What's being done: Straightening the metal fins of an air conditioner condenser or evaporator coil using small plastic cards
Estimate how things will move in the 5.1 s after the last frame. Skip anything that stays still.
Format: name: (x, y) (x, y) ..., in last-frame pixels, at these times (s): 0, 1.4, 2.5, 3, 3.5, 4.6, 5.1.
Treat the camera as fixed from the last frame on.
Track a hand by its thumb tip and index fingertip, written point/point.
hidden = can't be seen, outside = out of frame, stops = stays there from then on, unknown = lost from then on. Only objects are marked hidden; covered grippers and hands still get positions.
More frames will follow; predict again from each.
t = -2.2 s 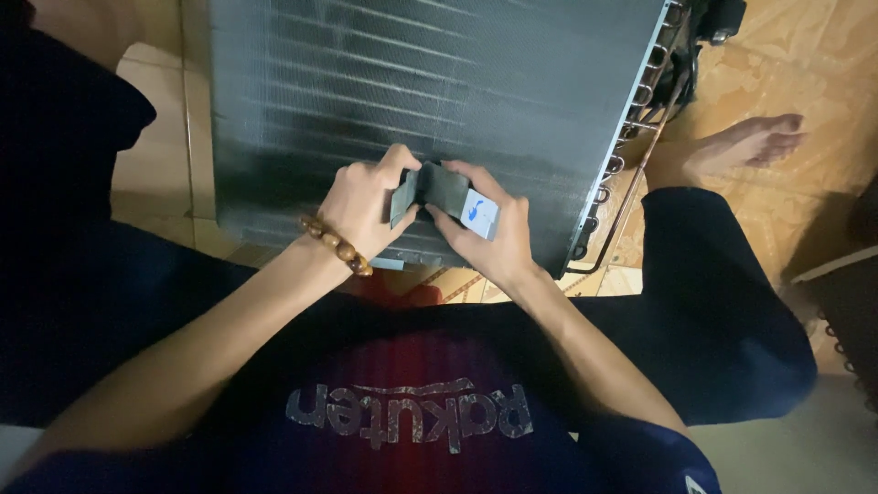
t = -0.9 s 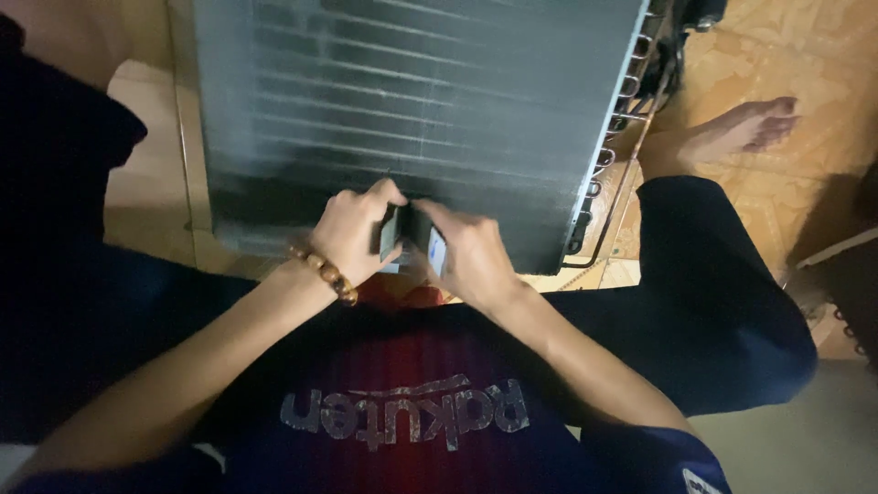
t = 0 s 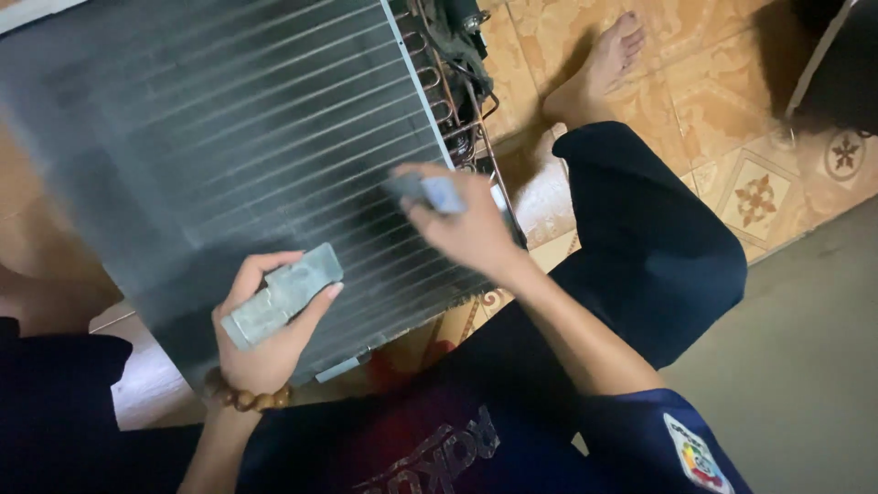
left hand: (338, 288)/(303, 259) (440, 213)/(414, 176) (438, 211)/(409, 176) (436, 213)/(407, 178) (434, 211)/(403, 179) (435, 201)/(406, 169) (440, 200)/(409, 166)
right hand: (410, 209)/(396, 178) (461, 163)/(475, 182) (453, 133)/(463, 146) (448, 134)/(455, 148) (453, 139)/(459, 147) (452, 140)/(460, 142) (466, 137)/(485, 133)

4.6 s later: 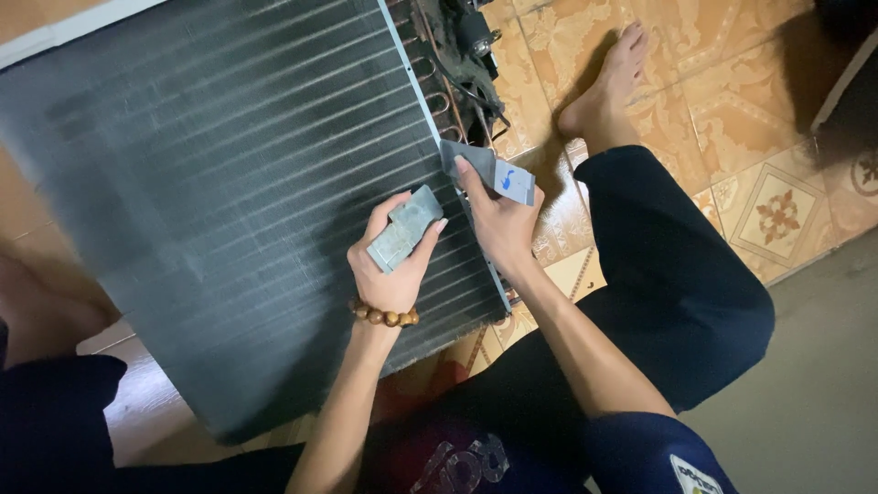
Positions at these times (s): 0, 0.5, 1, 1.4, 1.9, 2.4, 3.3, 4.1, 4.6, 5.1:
left hand: (445, 225)/(413, 197) (450, 223)/(416, 193) (452, 211)/(420, 182) (452, 210)/(421, 177) (455, 207)/(422, 175) (454, 209)/(423, 176) (458, 212)/(424, 180) (452, 212)/(423, 177) (451, 212)/(420, 178) (449, 213)/(416, 179)
right hand: (457, 163)/(465, 163) (472, 156)/(491, 148) (465, 163)/(478, 157) (466, 161)/(471, 158) (459, 161)/(462, 168) (462, 161)/(464, 163) (455, 152)/(459, 170) (453, 154)/(461, 178) (456, 165)/(470, 183) (464, 179)/(480, 207)

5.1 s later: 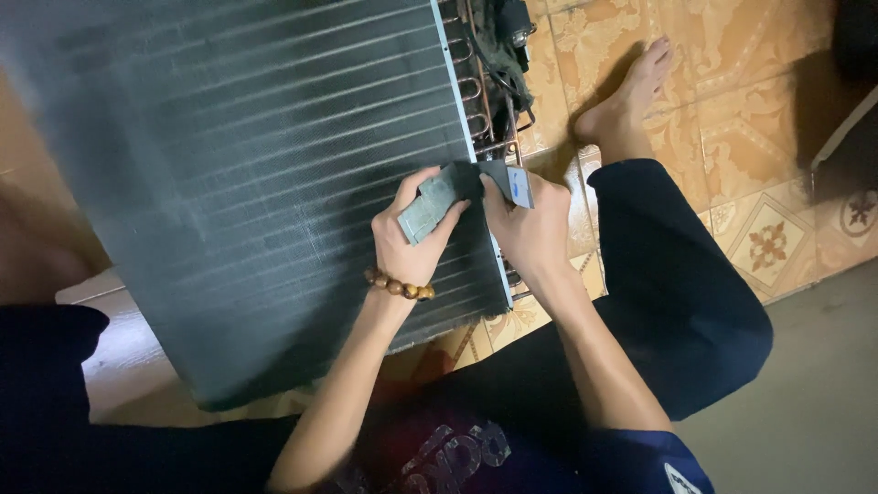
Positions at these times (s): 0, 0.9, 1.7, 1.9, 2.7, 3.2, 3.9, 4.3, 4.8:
left hand: (466, 207)/(439, 168) (458, 215)/(429, 179) (445, 259)/(421, 224) (434, 286)/(409, 253) (457, 298)/(435, 273) stops
right hand: (487, 175)/(500, 205) (494, 223)/(504, 246) (504, 267)/(510, 281) (504, 277)/(509, 292) (489, 279)/(490, 271) (483, 281)/(483, 277) (470, 279)/(475, 288) (466, 275)/(473, 285) (464, 273)/(473, 286)

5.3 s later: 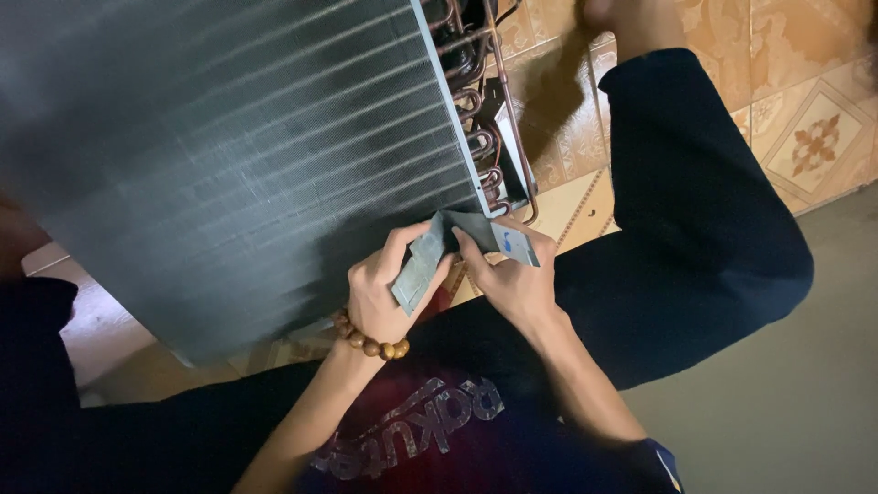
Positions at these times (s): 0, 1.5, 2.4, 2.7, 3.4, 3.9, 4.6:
left hand: (450, 256)/(431, 227) (453, 253)/(434, 224) (455, 255)/(436, 228) (454, 253)/(439, 228) (450, 261)/(441, 234) (390, 286)/(358, 259) (321, 245)/(299, 237)
right hand: (459, 231)/(468, 241) (479, 229)/(478, 232) (466, 230)/(469, 238) (460, 231)/(467, 246) (458, 238)/(471, 266) (502, 220)/(509, 228) (396, 225)/(413, 195)

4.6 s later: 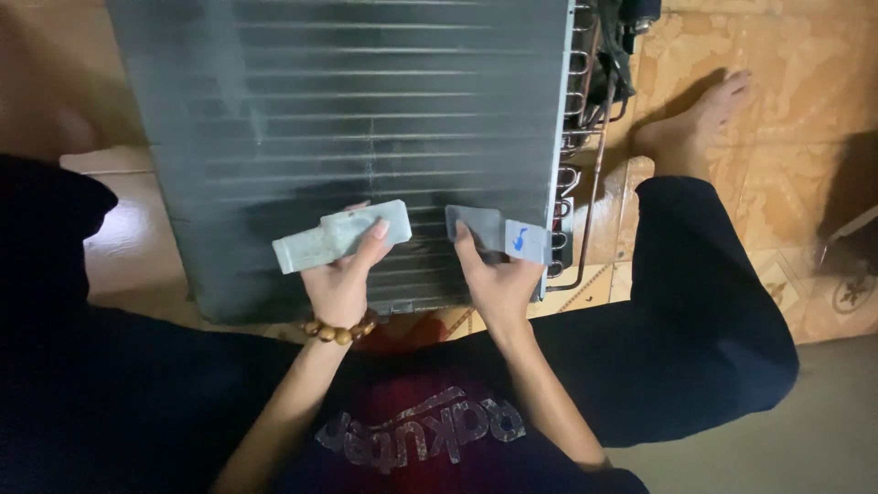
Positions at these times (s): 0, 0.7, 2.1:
left hand: (389, 229)/(366, 218) (412, 231)/(394, 207) (404, 218)/(387, 197)
right hand: (459, 229)/(483, 207) (437, 227)/(448, 255) (427, 222)/(439, 224)

